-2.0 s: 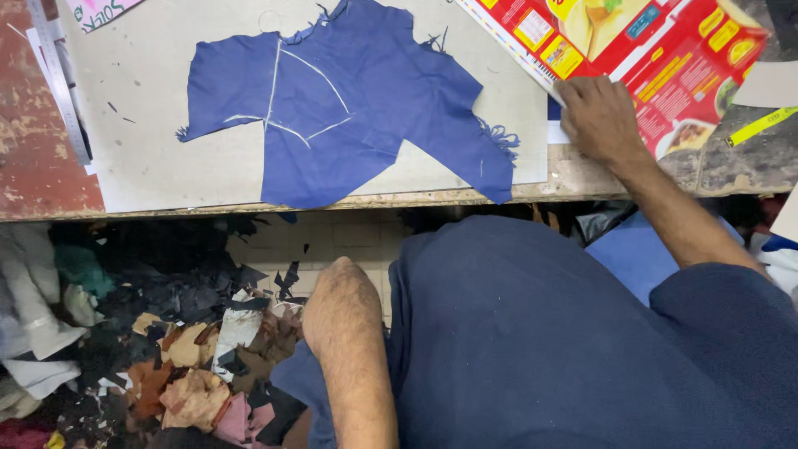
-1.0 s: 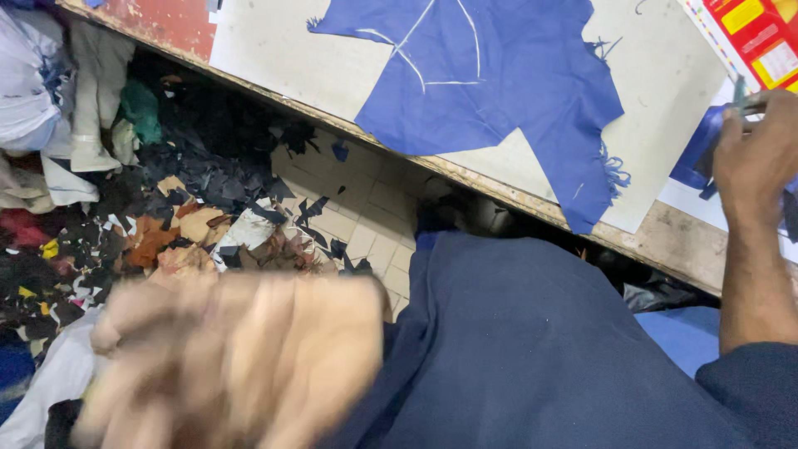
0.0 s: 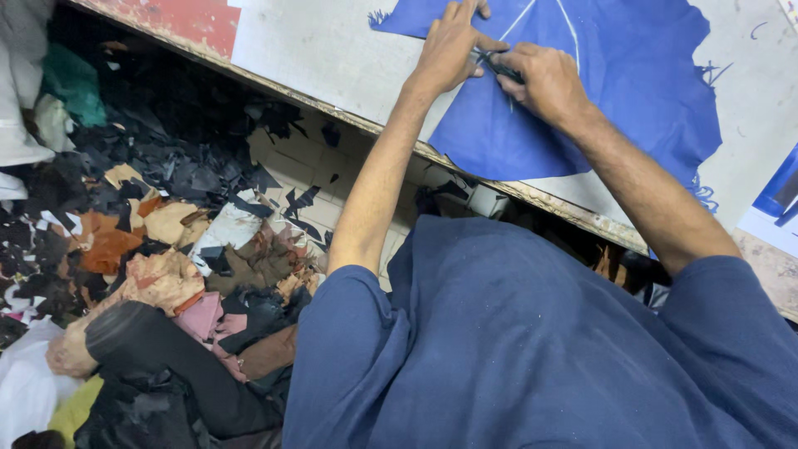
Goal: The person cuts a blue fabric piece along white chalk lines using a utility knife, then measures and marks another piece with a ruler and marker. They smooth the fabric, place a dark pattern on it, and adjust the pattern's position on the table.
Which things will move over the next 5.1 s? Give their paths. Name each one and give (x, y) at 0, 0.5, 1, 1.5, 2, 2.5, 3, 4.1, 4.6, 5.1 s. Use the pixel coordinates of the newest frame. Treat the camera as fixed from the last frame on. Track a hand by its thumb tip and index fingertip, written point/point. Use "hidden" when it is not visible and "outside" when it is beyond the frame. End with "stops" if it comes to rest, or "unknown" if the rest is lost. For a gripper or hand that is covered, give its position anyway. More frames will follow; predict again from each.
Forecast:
teal utility knife: (504, 70) (509, 78) (521, 122) (520, 151) (552, 124) (551, 125) (624, 129) (612, 60) (569, 17) (566, 14)
left hand: (482, 79)/(507, 44) (485, 69)/(505, 51) (486, 70)/(503, 53) (483, 64)/(502, 56) (512, 141)/(523, 97) (504, 132)/(514, 103) (503, 136)/(512, 109) (523, 39)/outside (536, 17)/outside (534, 7)/(564, 2)
right hand: (502, 79)/(496, 59) (508, 91)/(503, 74) (515, 127)/(514, 110) (513, 151)/(516, 134) (537, 132)/(526, 120) (529, 140)/(518, 125) (602, 142)/(586, 128) (602, 68)/(609, 51) (555, 25)/(554, 4) (555, 30)/(554, 8)

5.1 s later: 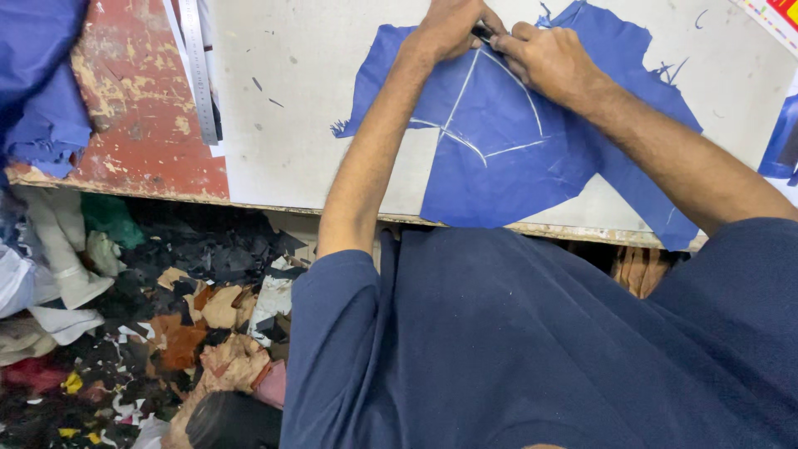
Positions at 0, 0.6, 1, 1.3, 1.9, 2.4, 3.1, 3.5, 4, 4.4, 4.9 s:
teal utility knife: (511, 47) (533, 63) (552, 83) (560, 99) (564, 123) (562, 168) (592, 168) (627, 156) stops
fan-shaped blue fabric cutout: hidden hidden hidden hidden hidden hidden hidden (488, 91) (446, 73) (447, 71) (442, 76)
left hand: (479, 42)/(506, 31) (485, 48)/(506, 36) (486, 45)/(507, 31) (495, 43)/(514, 26) (555, 50)/(547, 34) (551, 46)/(546, 30) (538, 97)/(537, 43) (496, 127)/(501, 112) (422, 74)/(420, 66) (419, 72)/(417, 73) (407, 83)/(392, 45)
right hand: (507, 62)/(498, 43) (529, 74)/(521, 58) (545, 90)/(537, 71) (554, 103)/(549, 87) (557, 124)/(556, 106) (555, 171)/(559, 152) (581, 171)/(591, 150) (550, 149)/(550, 133) (473, 115)/(469, 89) (464, 110)/(476, 73) (461, 120)/(470, 78)

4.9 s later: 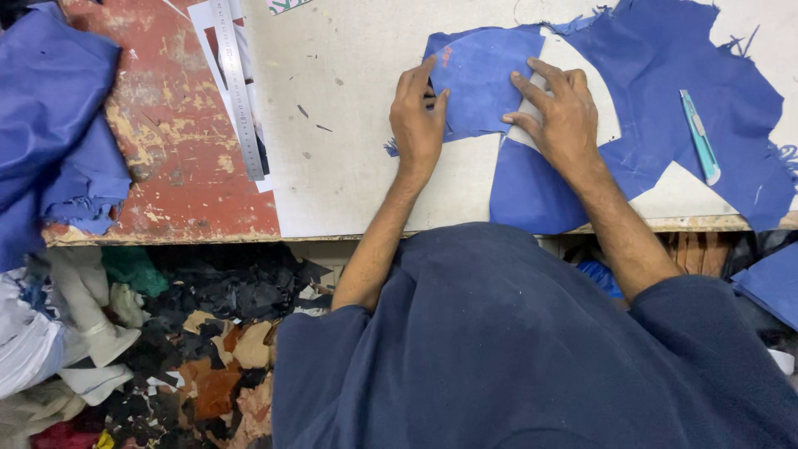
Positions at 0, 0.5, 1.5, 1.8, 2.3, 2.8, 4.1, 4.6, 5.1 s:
left hand: (448, 92)/(431, 56) (437, 99)/(436, 70) (460, 127)/(446, 88) (459, 122)/(453, 88) (457, 132)/(450, 90) (450, 116)/(447, 79) (468, 100)/(469, 67) (498, 95)/(491, 46) (494, 92)/(500, 34)
right hand: (506, 123)/(514, 78) (504, 130)/(512, 81) (503, 140)/(512, 76) (499, 144)/(511, 74) (501, 146)/(510, 76) (496, 136)/(508, 71) (500, 127)/(511, 61) (497, 126)/(508, 58) (491, 119)/(510, 48)

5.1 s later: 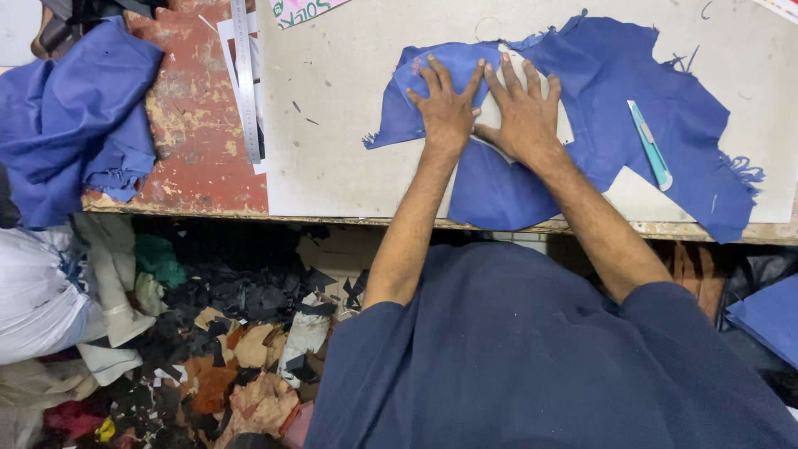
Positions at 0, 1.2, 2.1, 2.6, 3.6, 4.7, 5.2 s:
teal utility knife: (650, 145) (652, 129) (505, 42) (541, 68) (418, 54) (522, 42) outside
left hand: (478, 110)/(481, 59) (485, 113)/(484, 57) (487, 125)/(489, 64) (484, 130)/(486, 63) (493, 117)/(454, 64) (483, 115)/(458, 49) (488, 111)/(461, 47)
right hand: (472, 132)/(488, 70) (658, 142)/(663, 140) (499, 61)/(483, 43) (549, 84)/(530, 65) (451, 50)/(412, 62) (528, 44)/(514, 41) (484, 15)/(476, 6)

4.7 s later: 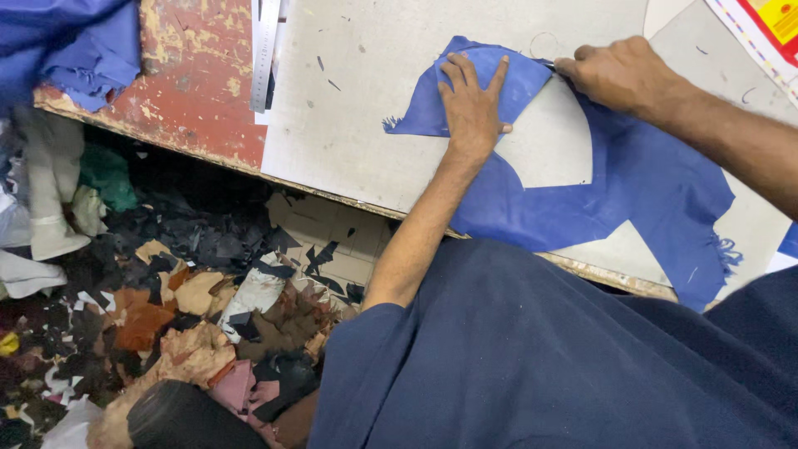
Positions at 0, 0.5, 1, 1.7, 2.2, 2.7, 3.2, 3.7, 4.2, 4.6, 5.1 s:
teal utility knife: (576, 71) (546, 7) (508, 50) (529, 141) (451, 93) (453, 109) (516, 139) (485, 126) (484, 126) (523, 156) (558, 117)
left hand: (507, 128)/(504, 54) (513, 126)/(507, 53) (515, 130)/(506, 59) (514, 66)/(515, 55) (517, 72)/(487, 62) (523, 72)/(490, 58) (500, 61)/(502, 57) (471, 81)/(490, 59) (456, 88)/(486, 55) (454, 99)/(486, 62) (462, 73)/(453, 43)
right hand: (576, 73)/(562, 65) (541, 28)/(536, 15) (519, 58)/(505, 46) (529, 150)/(531, 136) (454, 102)/(457, 82) (460, 120)/(460, 103) (509, 152)/(509, 134) (489, 131)/(475, 121) (497, 132)/(477, 121) (522, 159)/(514, 148) (543, 114)/(557, 108)

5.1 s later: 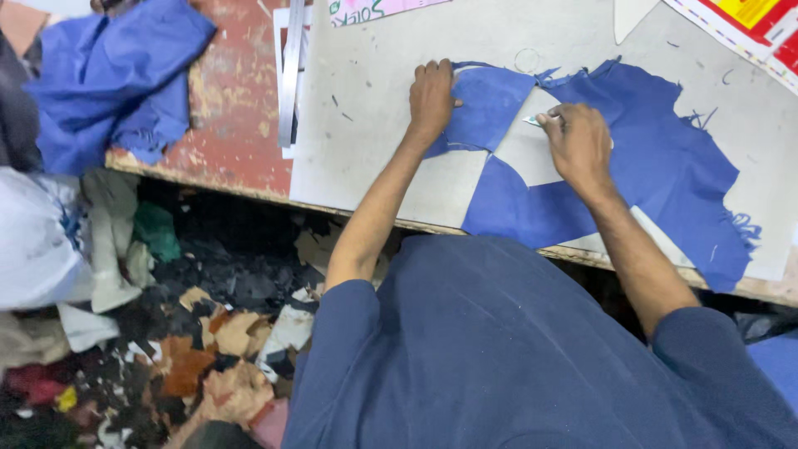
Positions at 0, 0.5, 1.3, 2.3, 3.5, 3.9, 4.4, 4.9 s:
teal utility knife: (549, 121) (569, 138) stops
fan-shaped blue fabric cutout: (484, 106) (486, 114) (497, 174) (455, 156) (458, 163) (458, 163) (460, 162) (500, 165)
left hand: (460, 98)/(449, 74) (510, 121)/(509, 87) (428, 163)/(436, 143) (420, 155)/(424, 143) (434, 180)/(441, 162) (429, 181)/(437, 160) (426, 177)/(432, 157) (453, 167)/(464, 148)
right hand: (537, 122)/(549, 115) (494, 134)/(519, 102) (573, 210)/(570, 202) (453, 184)/(463, 165) (472, 210)/(474, 189) (470, 213)/(472, 191) (469, 204)/(472, 186) (519, 244)/(523, 219)

